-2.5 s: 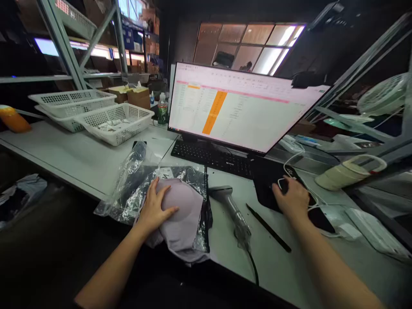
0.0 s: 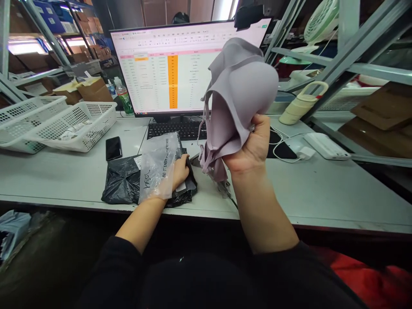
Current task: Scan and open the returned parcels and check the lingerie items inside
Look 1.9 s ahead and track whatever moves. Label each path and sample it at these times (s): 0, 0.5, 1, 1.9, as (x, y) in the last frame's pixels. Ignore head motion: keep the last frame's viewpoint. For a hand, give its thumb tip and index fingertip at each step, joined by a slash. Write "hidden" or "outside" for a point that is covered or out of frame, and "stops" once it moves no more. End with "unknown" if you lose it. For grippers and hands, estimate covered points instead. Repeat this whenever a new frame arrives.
lilac bra: (239, 99) (174, 144) (139, 172) (135, 163)
clear plastic zip bag: (158, 167) (134, 168) (112, 165) (144, 179)
left hand: (188, 167)/(191, 158) (159, 151)/(150, 138) (169, 176)/(184, 165) (142, 221)/(148, 219)
right hand: (249, 108)/(243, 100) (181, 147)/(178, 144) (161, 171)/(154, 157) (180, 187)/(177, 190)

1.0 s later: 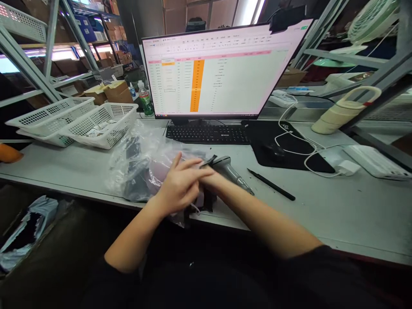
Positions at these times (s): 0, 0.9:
lilac bra: (161, 173) (156, 164)
clear plastic zip bag: (142, 165) (165, 181)
left hand: (194, 180)/(210, 170) (161, 222)/(167, 221)
right hand: (182, 174)/(176, 160) (201, 193)/(197, 195)

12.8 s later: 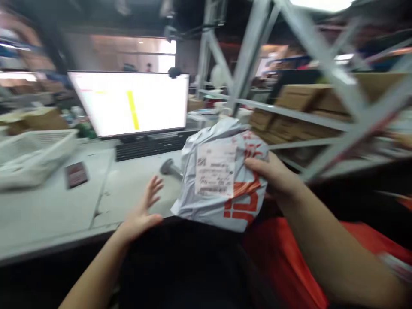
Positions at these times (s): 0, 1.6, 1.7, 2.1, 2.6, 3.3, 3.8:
grey mailer with red lettering: (222, 176) hidden (118, 162) (108, 162) (114, 161) (115, 162) (112, 163)
grey barcode scanner: (171, 169) (158, 168) (159, 168) (164, 178) stops
black computer mouse: hidden (191, 145) (191, 145) (191, 145) (191, 145) (194, 148) (199, 150)
right hand: (240, 160)/(231, 147) (157, 169)/(154, 159) (156, 170)/(154, 159) (162, 165)/(161, 168) (178, 148)/(177, 144) (190, 148)/(192, 146) (177, 151)/(172, 147)

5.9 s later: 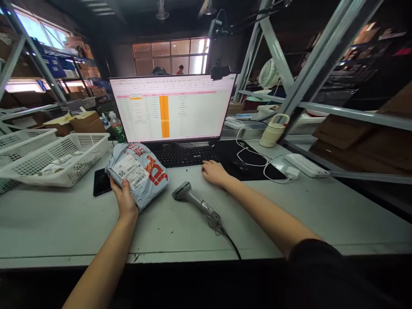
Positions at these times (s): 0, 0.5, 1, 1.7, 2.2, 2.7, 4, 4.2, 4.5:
grey mailer with red lettering: (137, 175) (138, 175) (139, 175) (134, 206) (150, 230) (151, 242) (162, 252) (162, 246) (151, 236)
slim black knife: hidden hidden hidden (236, 196) (226, 198) (185, 212) (167, 203) (162, 198) (184, 198)
right hand: (204, 172)/(201, 173) (204, 167)/(202, 167) (194, 161)/(192, 160) (239, 203)/(233, 194) (213, 209)/(213, 193) (177, 215)/(178, 193) (162, 214)/(157, 211) (175, 200)/(171, 198) (192, 193)/(187, 192)

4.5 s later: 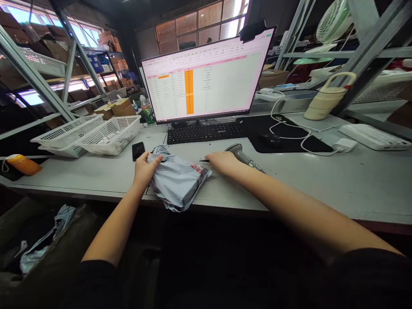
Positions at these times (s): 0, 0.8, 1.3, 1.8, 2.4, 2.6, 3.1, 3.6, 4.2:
grey mailer with red lettering: (178, 180) (174, 189) (182, 183) (175, 146) (160, 150) (161, 162) (204, 200) (117, 166) (135, 168)
slim black knife: (206, 160) (218, 168) stops
light blue product box: hidden (176, 178) (178, 169) (180, 165) (172, 171) (181, 173) (201, 133) (174, 174) (175, 176)
left hand: (156, 152)/(148, 161) (148, 158)/(142, 162) (158, 150)/(161, 154) (170, 153)/(157, 130) (168, 143)/(165, 147) (171, 158)/(166, 162) (183, 194)/(179, 168) (104, 179)/(93, 171) (126, 183)/(119, 174)
right hand: (215, 157)/(209, 158) (194, 196)/(207, 200) (189, 172)/(193, 157) (184, 160)/(189, 141) (185, 179)/(178, 141) (199, 181)/(196, 142) (225, 134)/(220, 125) (177, 207)/(169, 186) unknown

